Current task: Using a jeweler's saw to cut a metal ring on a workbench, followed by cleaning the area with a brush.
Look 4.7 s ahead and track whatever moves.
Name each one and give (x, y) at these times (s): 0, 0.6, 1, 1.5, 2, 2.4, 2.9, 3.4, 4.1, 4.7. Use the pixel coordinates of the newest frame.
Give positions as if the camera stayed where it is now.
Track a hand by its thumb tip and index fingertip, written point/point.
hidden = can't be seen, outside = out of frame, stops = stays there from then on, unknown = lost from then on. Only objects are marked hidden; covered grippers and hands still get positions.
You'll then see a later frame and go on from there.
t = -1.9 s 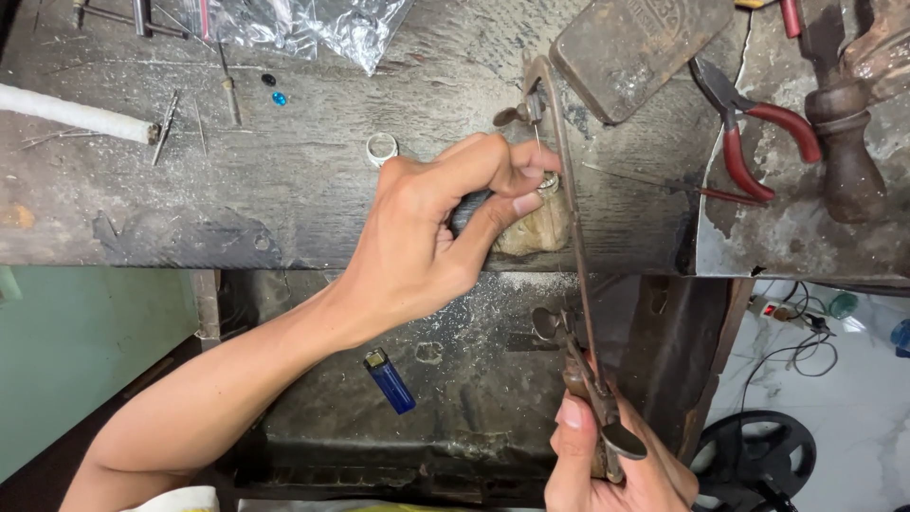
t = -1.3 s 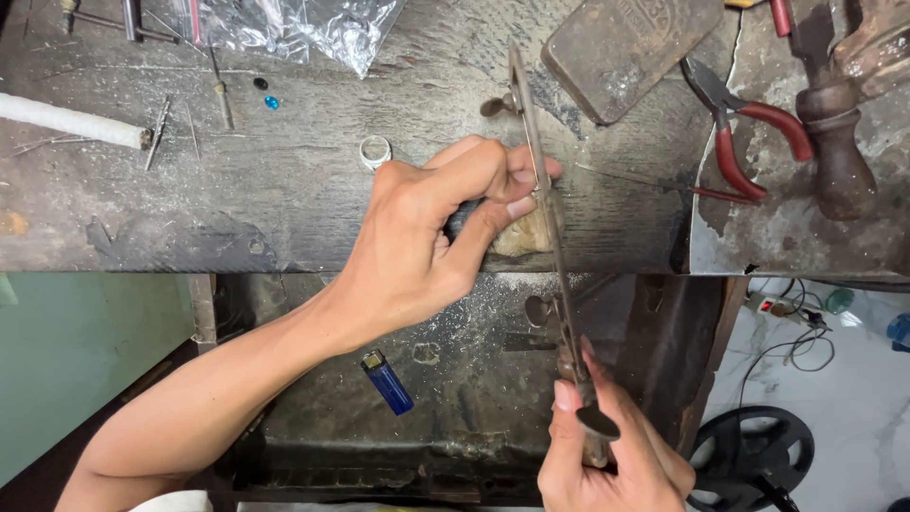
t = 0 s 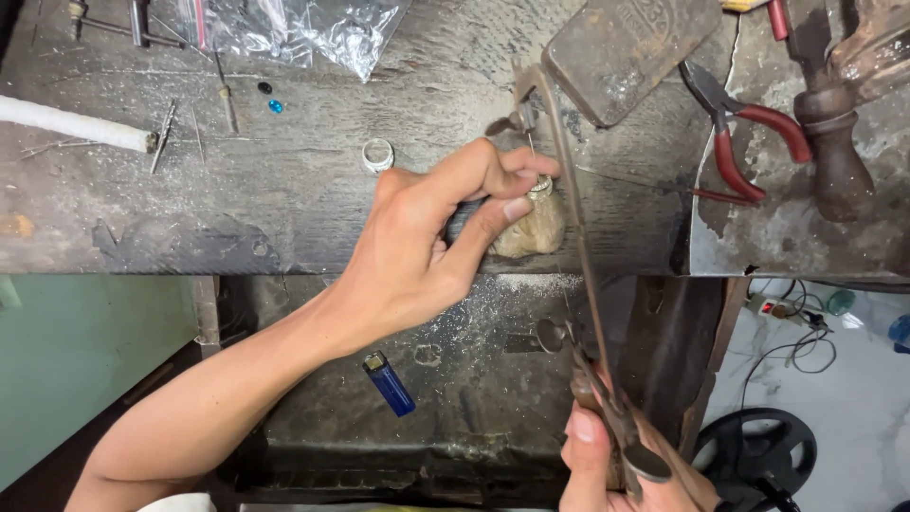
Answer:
jeweler's saw with metal frame: (590, 289) (585, 284) (591, 285) (593, 286) (590, 285) (567, 285) (562, 241) (577, 271) (609, 283) (591, 277)
left hand: (518, 197)/(491, 213) (519, 198)/(485, 212) (519, 198)/(501, 210) (520, 200)/(492, 213) (522, 204)/(511, 206) (517, 202)/(497, 222) (520, 203)/(493, 220) (520, 201)/(508, 214) stops
right hand: (599, 403)/(596, 378) (597, 399)/(596, 370) (607, 402)/(603, 375) (601, 403)/(606, 384) (591, 431)/(610, 379) (609, 470)/(602, 369) (591, 368)/(592, 348) (605, 391)/(599, 362) (620, 411)/(611, 422) (610, 402)/(593, 399)

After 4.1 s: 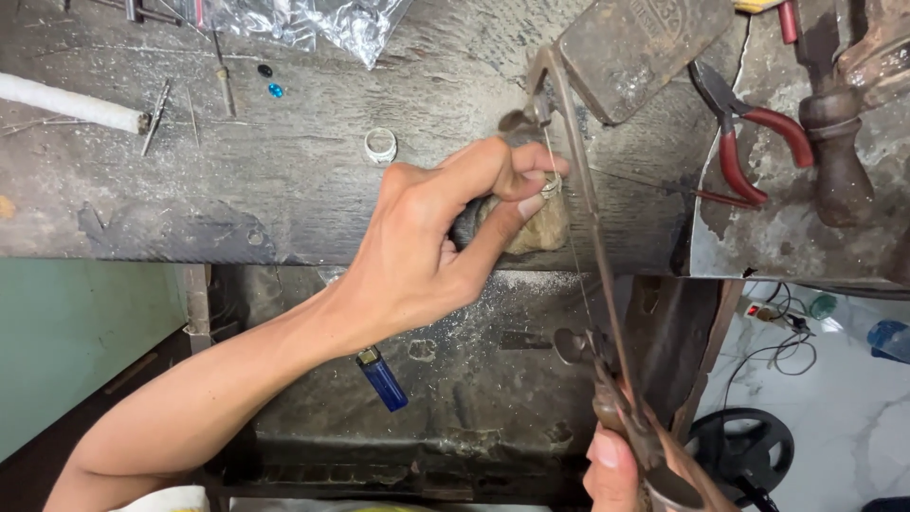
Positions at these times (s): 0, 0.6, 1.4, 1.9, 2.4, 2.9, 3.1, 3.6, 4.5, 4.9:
jeweler's saw with metal frame: (607, 284) (591, 278) (573, 279) (559, 243) (574, 268) (581, 259) (578, 264) (599, 279) (577, 278) (550, 278)
left hand: (527, 203)/(515, 210) (532, 202)/(518, 208) (528, 202)/(512, 220) (526, 201)/(503, 222) (527, 200)/(511, 219) (528, 199)/(507, 220) (525, 200)/(512, 223) (524, 200)/(508, 211) (522, 204)/(503, 220) (519, 203)/(501, 226)
right hand: (614, 412)/(604, 423) (606, 403)/(589, 399) (592, 417)/(598, 367) (583, 370)/(586, 349) (590, 398)/(583, 379) (593, 400)/(582, 389) (592, 401)/(589, 374) (604, 415)/(603, 387) (592, 406)/(589, 377) (576, 494)/(584, 381)

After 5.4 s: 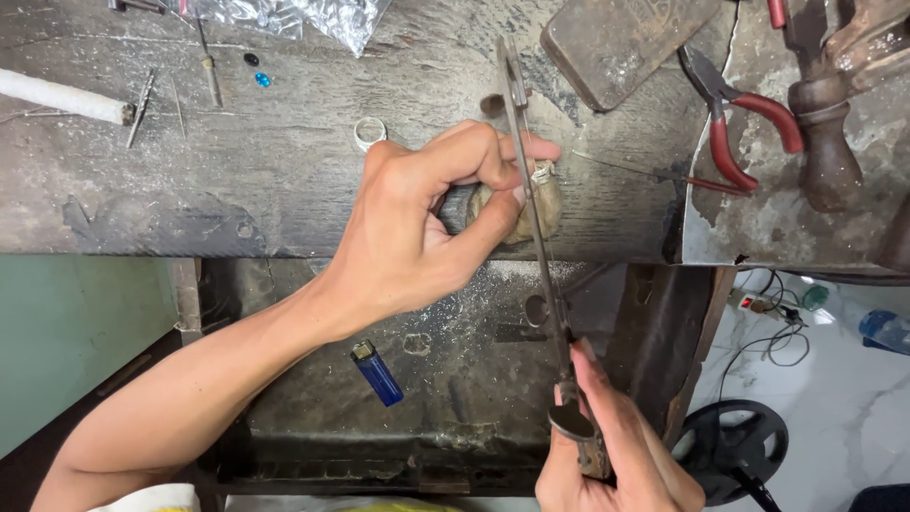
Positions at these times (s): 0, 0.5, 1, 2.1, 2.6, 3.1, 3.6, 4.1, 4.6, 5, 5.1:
jeweler's saw with metal frame: (542, 259) (576, 268) (569, 243) (580, 255) (568, 256) (544, 218) (573, 251) (582, 253) (579, 247) (575, 247) (572, 246)
left hand: (511, 188)/(490, 215) (520, 183)/(499, 204) (516, 185)/(498, 205) (517, 183)/(492, 202) (515, 184)/(481, 210) (512, 183)/(486, 208) (512, 183)/(493, 205) (516, 181)/(507, 184) (510, 181)/(495, 194) stops
right hand: (576, 387)/(570, 351) (584, 391)/(587, 366) (582, 381)/(585, 355) (589, 383)/(593, 354) (585, 380)/(590, 352) (570, 349)/(578, 328) (581, 382)/(587, 354) (591, 387)/(593, 351) (576, 380)/(591, 340) (586, 370)/(594, 340) (584, 372)/(591, 343)

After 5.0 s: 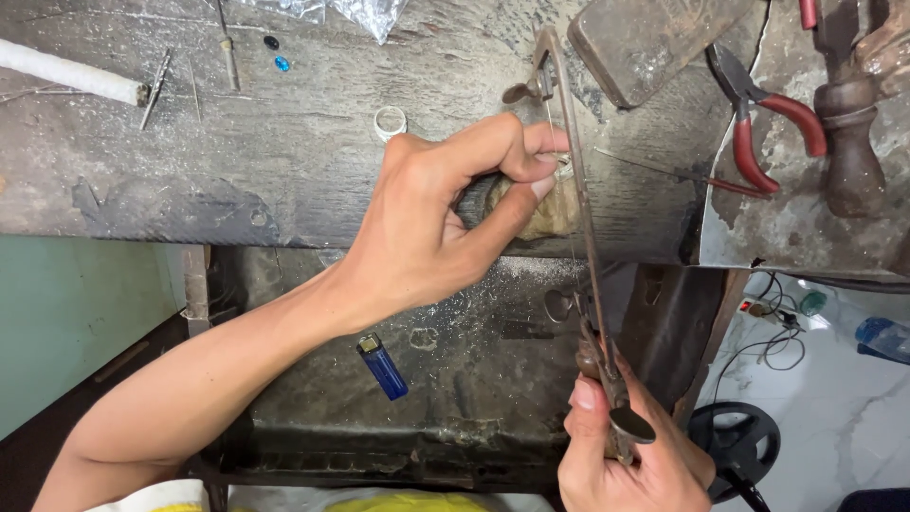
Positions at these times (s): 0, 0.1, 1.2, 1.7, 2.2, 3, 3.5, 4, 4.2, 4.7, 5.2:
jeweler's saw with metal frame: (591, 249) (588, 248) (590, 273) (586, 236) (593, 250) (589, 250) (566, 247) (558, 216) (578, 261) (572, 224) (602, 248)
left hand: (538, 180)/(527, 195) (535, 182)/(525, 198) (532, 184)/(522, 199) (534, 181)/(519, 201) (540, 181)/(531, 185) (531, 181)/(517, 197) (533, 185)/(495, 212) (528, 183)/(501, 210) (531, 186)/(492, 212) (533, 185)/(502, 214) (533, 178)/(515, 193)
right hand: (601, 373)/(607, 342) (599, 375)/(604, 346) (594, 389)/(602, 355) (585, 380)/(592, 347) (597, 380)/(603, 351) (597, 371)/(601, 348) (587, 371)/(593, 353) (587, 347)/(595, 333) (596, 378)/(606, 360) (598, 357)/(602, 340) (609, 377)/(611, 350)

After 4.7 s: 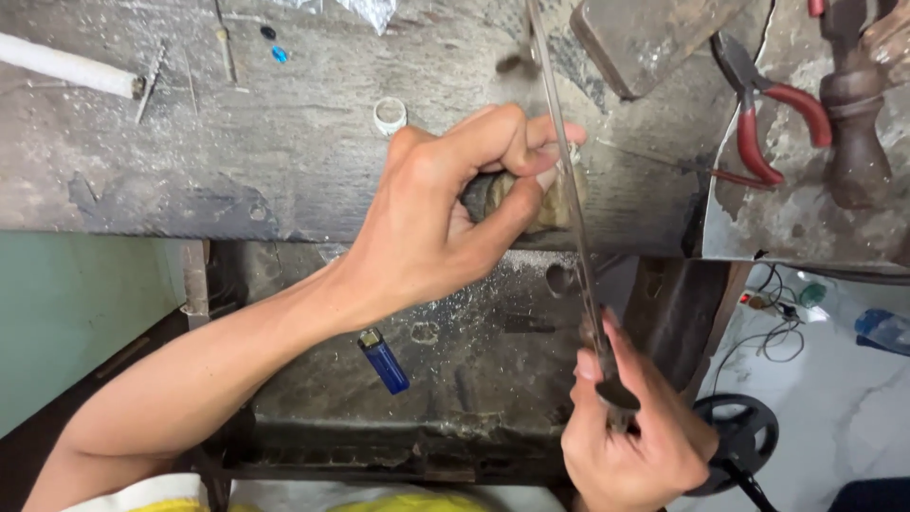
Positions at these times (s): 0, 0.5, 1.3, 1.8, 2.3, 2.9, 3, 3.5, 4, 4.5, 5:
jeweler's saw with metal frame: (577, 216) (607, 241) (735, 209) (718, 206) (711, 204) (719, 203) (721, 203) (719, 204) (723, 214) (643, 265) (588, 233)
silver ring: (569, 155) (565, 154) (558, 143) (555, 142) (549, 154) (552, 170) (554, 172) (556, 172) (561, 169) (564, 157) (568, 153)
left hand: (540, 177)/(509, 207) (540, 170)/(522, 185) (560, 170)/(536, 139) (561, 171)/(543, 104) (556, 174)/(535, 104) (557, 182)/(543, 129) (556, 186)/(544, 132) (567, 193)/(554, 138) (575, 205)/(576, 164) (555, 173)/(565, 153) (551, 166)/(548, 161)
right hand: (604, 350)/(607, 333) (614, 369)/(616, 343) (631, 345)/(685, 294) (625, 342)/(667, 294) (623, 338)/(665, 292) (626, 338)/(667, 292) (626, 338)/(667, 292) (627, 339)/(670, 294) (625, 357)/(674, 309) (584, 402)/(619, 363) (571, 366)/(577, 346)

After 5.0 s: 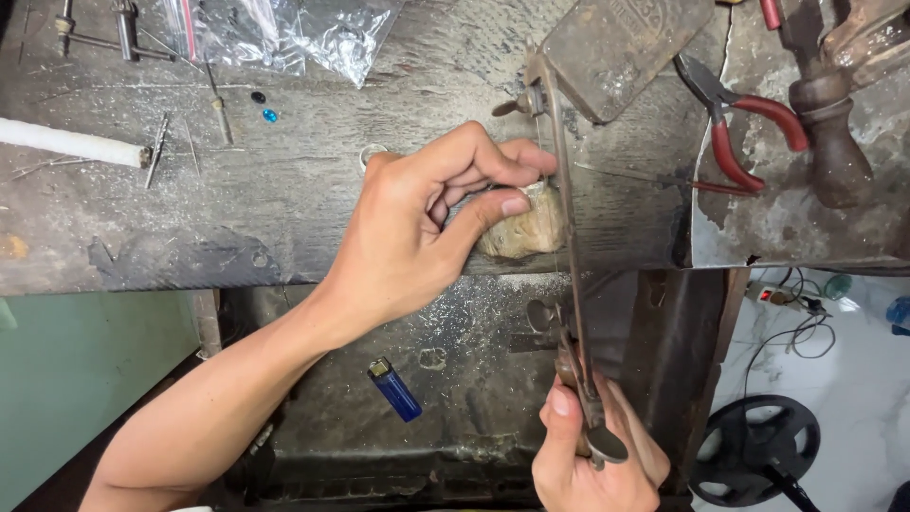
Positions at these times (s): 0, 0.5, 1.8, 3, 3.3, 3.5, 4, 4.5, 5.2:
jeweler's saw with metal frame: (573, 253) (564, 259) (536, 276) (572, 259) (571, 254) (580, 262) (574, 264) (573, 265) (563, 218)
left hand: (520, 198)/(516, 195) (509, 189)/(499, 202) (502, 182)/(490, 213) (512, 187)/(502, 209) (516, 187)/(489, 214) (520, 191)/(486, 217) (519, 188)/(485, 213) (519, 188)/(488, 210) (509, 187)/(504, 203)
right hand: (566, 387)/(573, 365) (580, 392)/(591, 365) (588, 389)/(570, 353) (580, 388)/(585, 364) (583, 388)/(586, 359) (594, 400)/(591, 374) (589, 394)/(583, 371) (588, 393)/(591, 368) (575, 355)/(582, 333)

